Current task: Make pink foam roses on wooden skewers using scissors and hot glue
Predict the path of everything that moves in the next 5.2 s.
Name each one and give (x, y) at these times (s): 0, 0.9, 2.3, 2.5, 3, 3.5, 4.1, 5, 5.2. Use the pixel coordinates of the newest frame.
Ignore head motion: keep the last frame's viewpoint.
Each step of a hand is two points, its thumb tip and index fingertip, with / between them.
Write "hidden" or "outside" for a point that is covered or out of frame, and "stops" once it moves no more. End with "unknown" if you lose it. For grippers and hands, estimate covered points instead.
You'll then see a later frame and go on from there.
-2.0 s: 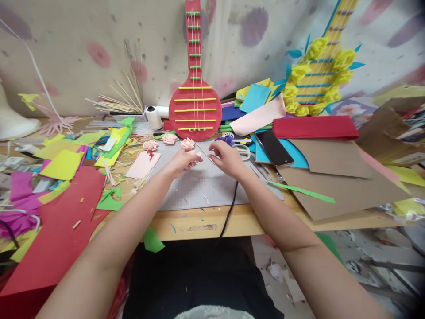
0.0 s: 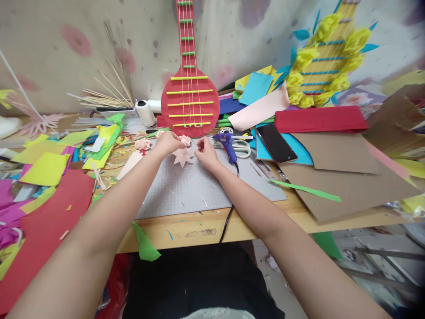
pink foam rose: (183, 156) (183, 157) (184, 156) (183, 150) (185, 153) (183, 158) (168, 155) (161, 153) (161, 153)
right hand: (197, 152)/(199, 145) (190, 154)/(184, 154) (196, 153)/(188, 150) (197, 145)/(196, 138) (189, 150)/(188, 140) (185, 160)/(184, 139) (196, 154)/(194, 138) (197, 157)/(190, 151) (197, 155)/(191, 151)

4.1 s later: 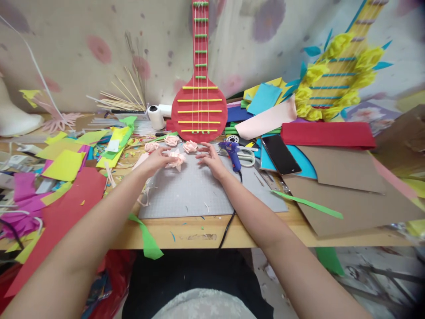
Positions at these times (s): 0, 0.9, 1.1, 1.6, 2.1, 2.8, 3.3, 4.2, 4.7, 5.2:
pink foam square: (140, 161) (140, 161) (148, 170) (148, 166) (166, 164) (198, 161) (200, 159) (195, 161) (197, 162) (204, 160)
left hand: (180, 159)/(175, 150) (146, 152)/(144, 156) (153, 161)/(150, 163) (150, 168)/(150, 165) unknown
right hand: (203, 160)/(201, 144) (202, 162)/(196, 157) (202, 161)/(197, 156) (203, 159)/(199, 156) (203, 159)/(200, 152) (203, 158)/(205, 152) (204, 158)/(204, 152) (206, 158)/(211, 158) (208, 158)/(210, 160) (213, 158)/(215, 159)

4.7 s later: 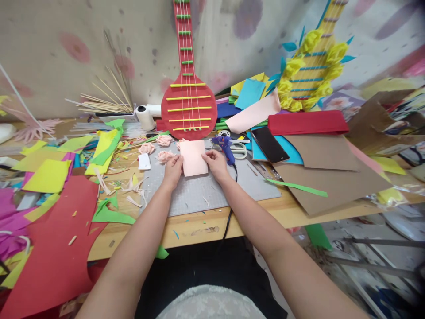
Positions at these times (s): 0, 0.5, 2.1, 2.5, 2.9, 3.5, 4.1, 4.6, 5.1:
pink foam square: (193, 158) (199, 156) (198, 164) (198, 163) (204, 161) (202, 162) (150, 165) (151, 163) (187, 157)
pink foam square: hidden (182, 158) (124, 166) (127, 164) (148, 162) (153, 166) (127, 149) (125, 171) hidden
left hand: (184, 156)/(186, 159) (179, 157)/(179, 164) (114, 163)/(113, 163) (123, 142)/(126, 144) (183, 152)/(180, 156) (159, 147)/(151, 146) (124, 149)/(116, 136) (120, 168)/(113, 152) unknown
right hand: (202, 155)/(205, 156) (207, 154)/(209, 155) (206, 161)/(208, 154) (205, 159)/(209, 153) (206, 155)/(210, 150) (205, 157)/(207, 150) (165, 152)/(170, 144) (154, 153)/(155, 139) (194, 151)/(195, 141)

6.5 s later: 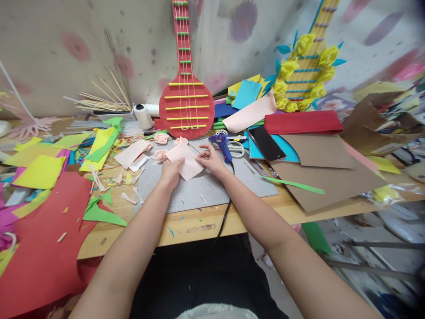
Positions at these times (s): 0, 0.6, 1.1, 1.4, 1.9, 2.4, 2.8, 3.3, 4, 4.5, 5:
pink foam square: (185, 160) (182, 160) (183, 158) (182, 156) (177, 162) (175, 161) (184, 162) (187, 155) (184, 153) (187, 151) (184, 153)
left hand: (186, 158)/(182, 151) (183, 157)/(178, 149) (183, 155)/(179, 148) (180, 156)/(178, 149) (174, 155)/(176, 148) (162, 151)/(175, 148) (172, 151)/(179, 147) (183, 158)/(180, 148) (177, 156)/(175, 147) (178, 151)/(182, 148) (184, 157)/(182, 151)
right hand: (196, 160)/(200, 149) (203, 155)/(203, 153) (191, 161)/(193, 157) (191, 164)/(192, 160) (193, 168)/(188, 167) (193, 171)/(187, 170) (193, 160)/(192, 158) (199, 152)/(207, 143) (205, 163)/(195, 158) (198, 155)/(203, 156) (197, 155)/(204, 153)

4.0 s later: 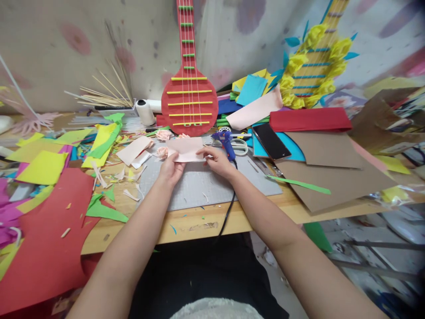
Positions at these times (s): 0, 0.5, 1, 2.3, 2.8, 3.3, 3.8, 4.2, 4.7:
pink foam square: (186, 150) (189, 148) (186, 150) (187, 151) (188, 150) (191, 147) (189, 147) (194, 145) (193, 144)
left hand: (179, 153)/(177, 143) (180, 148)/(184, 145) (186, 154)/(184, 148) (187, 153)/(184, 149) (177, 149)/(180, 146) (177, 145)/(181, 144) (180, 149)/(183, 150) (183, 149)/(185, 149) (183, 148)/(186, 147)
right hand: (207, 161)/(197, 155) (200, 153)/(205, 154) (200, 152)/(206, 150) (198, 156)/(204, 150) (198, 155)/(205, 151) (201, 152)/(208, 149) (199, 152)/(206, 150) (195, 150)/(197, 149) (198, 149)/(201, 151)

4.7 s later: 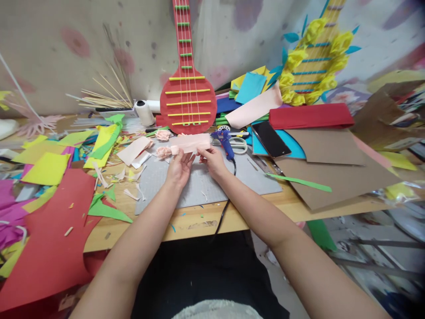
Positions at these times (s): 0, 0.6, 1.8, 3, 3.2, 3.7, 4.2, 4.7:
pink foam square: (191, 144) (188, 145) (190, 155) (188, 152) (188, 153) (188, 153) (189, 148) (194, 153)
left hand: (182, 148)/(185, 147) (180, 149)/(180, 146) (183, 156)/(183, 149) (175, 146)/(184, 149) (186, 153)/(186, 151) (186, 155)/(186, 152) (174, 143)/(186, 147) (190, 154)/(185, 147)
right hand: (196, 149)/(199, 151) (199, 146)/(201, 143) (202, 159)/(199, 144) (201, 147)/(207, 151) (200, 149)/(206, 152) (200, 148)/(206, 152) (203, 147)/(207, 150) (207, 144)/(212, 148)

